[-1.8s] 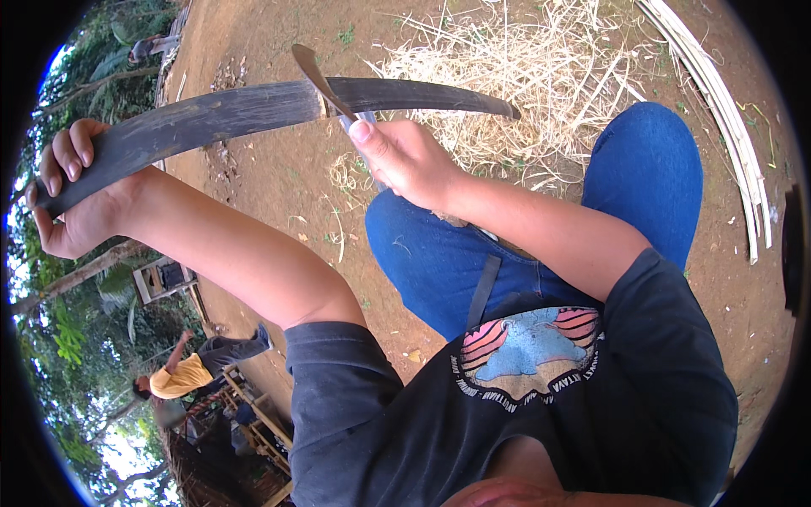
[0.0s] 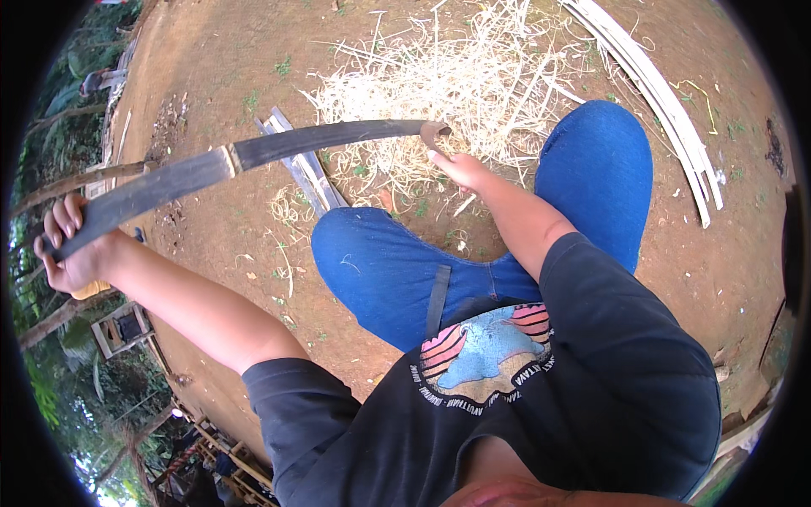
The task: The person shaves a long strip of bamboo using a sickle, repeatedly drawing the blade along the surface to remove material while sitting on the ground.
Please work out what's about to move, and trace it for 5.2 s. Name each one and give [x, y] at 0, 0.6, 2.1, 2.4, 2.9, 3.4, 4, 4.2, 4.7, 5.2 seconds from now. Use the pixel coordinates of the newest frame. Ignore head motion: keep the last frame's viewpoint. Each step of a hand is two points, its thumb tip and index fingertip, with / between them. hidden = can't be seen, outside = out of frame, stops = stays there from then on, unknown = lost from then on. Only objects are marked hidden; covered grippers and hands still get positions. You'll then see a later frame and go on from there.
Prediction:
long bamboo strip: [234, 158] [236, 184] [258, 220] [249, 227] [249, 221] [248, 234] [223, 262] [218, 267] [215, 253] [227, 240]
sickle with wooden handle: [432, 141] [433, 149] [369, 129] [355, 137] [358, 138] [387, 112] [385, 133] [400, 112] [357, 148] [372, 118]
left hand: [48, 260]/[47, 254] [62, 299]/[60, 279] [165, 301]/[189, 306] [165, 315]/[188, 319] [166, 304]/[190, 311] [172, 302]/[196, 310] [176, 297]/[188, 301] [172, 305]/[188, 309] [156, 337]/[154, 326] [151, 358]/[159, 349]
right hand: [431, 156]/[452, 178] [425, 167]/[452, 179] [388, 146]/[430, 159] [376, 157]/[419, 169] [379, 154]/[415, 169] [399, 131]/[427, 149] [401, 143]/[433, 159] [407, 128]/[438, 149] [386, 159]/[422, 181] [386, 140]/[420, 163]

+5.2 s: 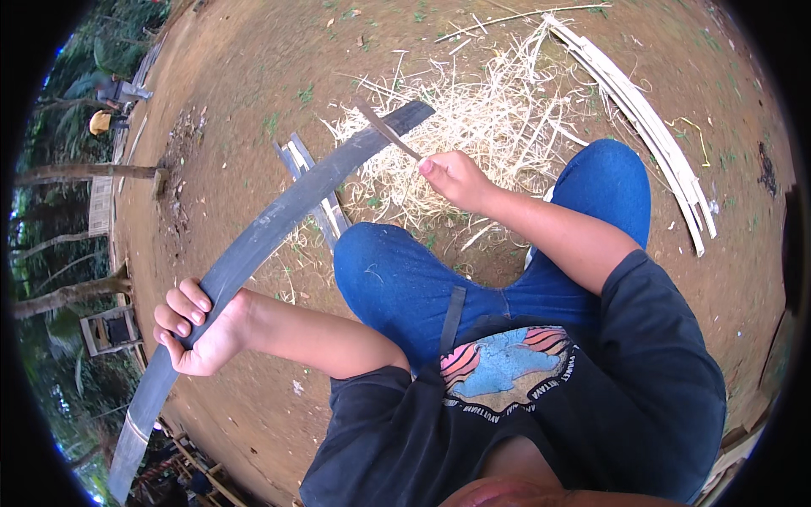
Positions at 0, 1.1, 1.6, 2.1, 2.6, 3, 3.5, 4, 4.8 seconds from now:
long bamboo strip: [260, 238] [241, 253] [217, 272] [223, 274] [229, 253] [246, 229] [259, 213] [258, 224] [277, 228]
sickle with wooden handle: [403, 146] [394, 164] [411, 151] [405, 166] [418, 165] [405, 156] [395, 173] [394, 159] [402, 168]
left hand: [160, 343]/[171, 335] [163, 330]/[173, 323] [169, 370]/[161, 307] [169, 389]/[158, 324] [162, 355]/[160, 288] [159, 342]/[164, 281] [157, 355]/[156, 289] [153, 373]/[147, 304] [155, 422]/[143, 356]
right hand: [416, 166]/[441, 192] [417, 177]/[443, 201] [428, 159]/[447, 190] [425, 171]/[447, 201] [427, 170]/[448, 202] [420, 178]/[445, 203] [411, 198]/[436, 213] [415, 182]/[440, 210] [424, 187]/[445, 209]

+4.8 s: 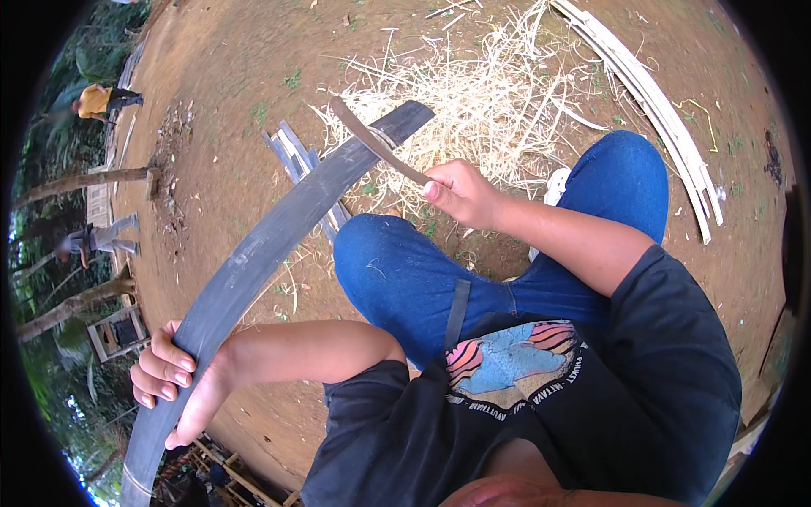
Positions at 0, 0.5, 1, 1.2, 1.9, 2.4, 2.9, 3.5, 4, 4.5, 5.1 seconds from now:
long bamboo strip: [266, 241] [265, 243] [262, 245] [260, 248] [194, 252] [283, 98] [383, 31] [346, 61] [287, 97] [264, 120] [269, 118]
sickle with wooden handle: [399, 165] [397, 171] [394, 179] [398, 173] [432, 131] [450, 80] [454, 30] [438, 24] [404, 47] [326, 109] [331, 127]
left hand: [171, 453]/[148, 395] [165, 449]/[145, 393] [160, 447]/[144, 396] [158, 445]/[146, 394] [157, 320]/[164, 252] [304, 113]/[336, 101] [422, 101]/[408, 103] unknown
right hand: [424, 190]/[447, 207] [424, 199]/[445, 213] [429, 208]/[448, 215] [427, 202]/[449, 208] [442, 133]/[458, 171] [460, 87]/[455, 126] [398, 70]/[409, 52] [389, 65]/[397, 56] [363, 66]/[378, 83] [361, 113]/[368, 190] [365, 128]/[392, 187]

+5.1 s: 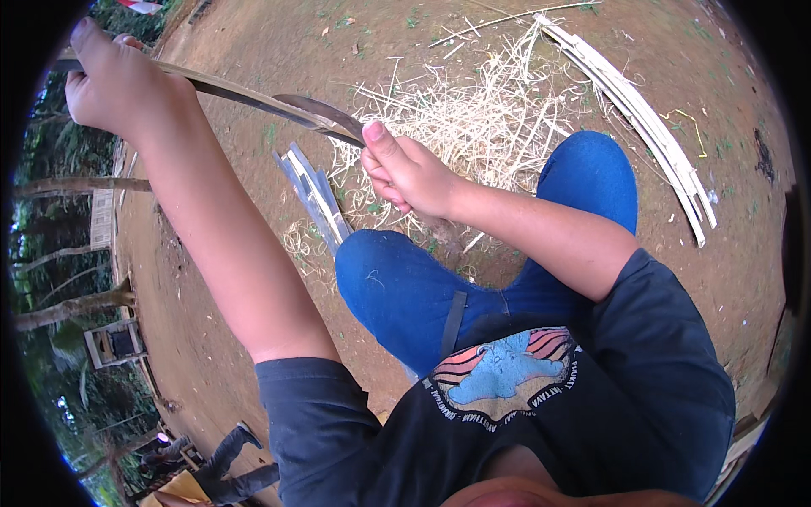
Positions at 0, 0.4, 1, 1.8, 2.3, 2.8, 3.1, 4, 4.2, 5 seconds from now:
long bamboo strip: [298, 115] [306, 117] [292, 128] [194, 89] [296, 115] [181, 71] [187, 56] [245, 93] [247, 96] [265, 100]
sickle with wooden handle: [348, 124] [419, 165] [319, 150] [201, 62] [396, 138] [175, 0] [179, 5] [337, 88] [346, 92] outside
right hand: [377, 122]/[397, 179] [418, 155]/[441, 195] [353, 151]/[376, 208] [237, 76]/[285, 154] [410, 138]/[429, 184] [209, 3]/[255, 108] outside/[260, 114] outside/[210, 5] outside unknown

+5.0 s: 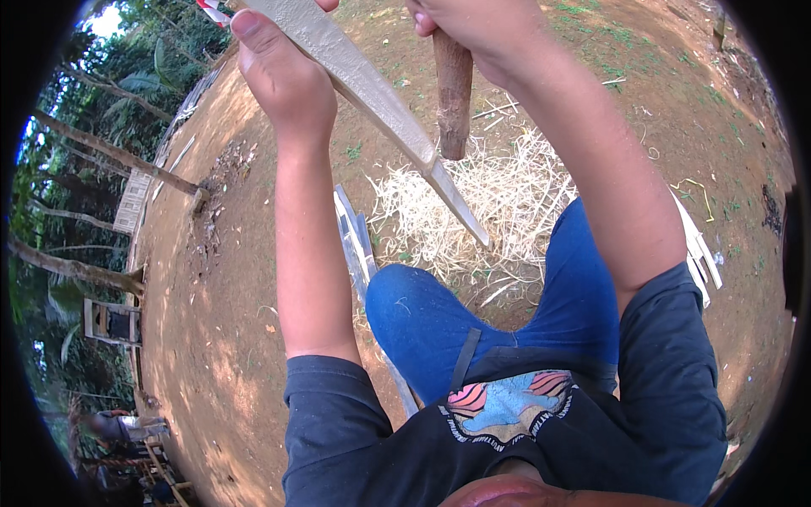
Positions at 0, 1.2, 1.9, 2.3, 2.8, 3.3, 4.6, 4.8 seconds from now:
long bamboo strip: [390, 115] [391, 99] [374, 119] [386, 116] [388, 114] [389, 115] stops
sickle with wooden handle: [452, 70] [454, 135] [530, 71] [508, 75] [516, 78] [517, 80] [504, 81] [447, 95]
left hand: [221, 24]/outside [249, 3]/outside [217, 31]/outside [225, 15]/outside [229, 11]/outside [231, 10]/outside [227, 19]/outside [230, 22]/outside
right hand: outside outside/[393, 61] [593, 33]/[495, 125] [576, 35]/[481, 134] [585, 45]/[484, 139] [586, 50]/[482, 136] [560, 63]/[475, 144] [475, 133]/[451, 159]

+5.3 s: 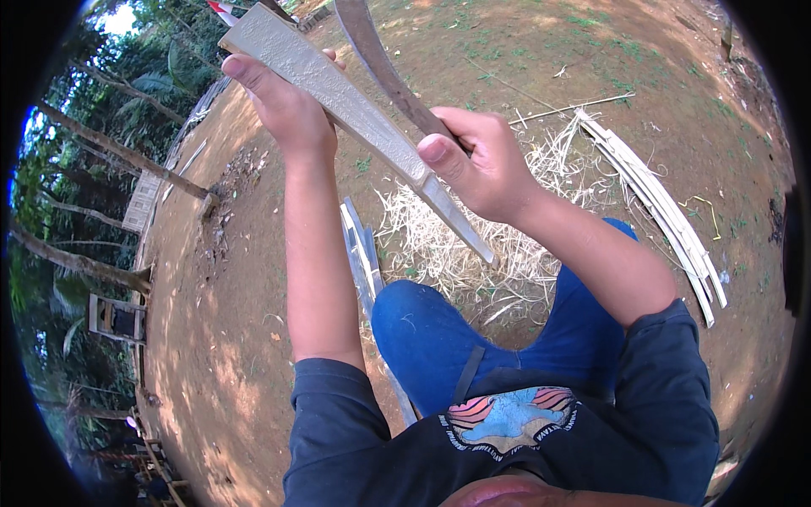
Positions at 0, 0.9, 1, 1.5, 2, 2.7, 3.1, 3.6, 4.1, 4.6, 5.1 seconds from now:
long bamboo strip: [393, 148] [474, 114] [488, 89] [525, 86] [504, 58] [493, 67] [507, 87] [453, 82] [402, 162] [376, 205] [395, 217]
sickle with wooden handle: [412, 108] [471, 28] [497, 26] outside outside outside outside [552, 50] [545, 109] [452, 237] [445, 250]
left hand: [223, 73]/[270, 24] [457, 72]/[481, 64] [515, 85]/[507, 83] [557, 90]/[540, 88] [527, 62]/[513, 62] [524, 64]/[507, 68] [536, 87]/[518, 84] [490, 73]/[474, 76] [366, 90]/[352, 87] [319, 163]/[316, 181] [328, 174]/[331, 205]
right hand: [414, 151]/[436, 165] [486, 60]/[535, 19] [514, 49]/[562, 14] [618, 11]/outside unknown

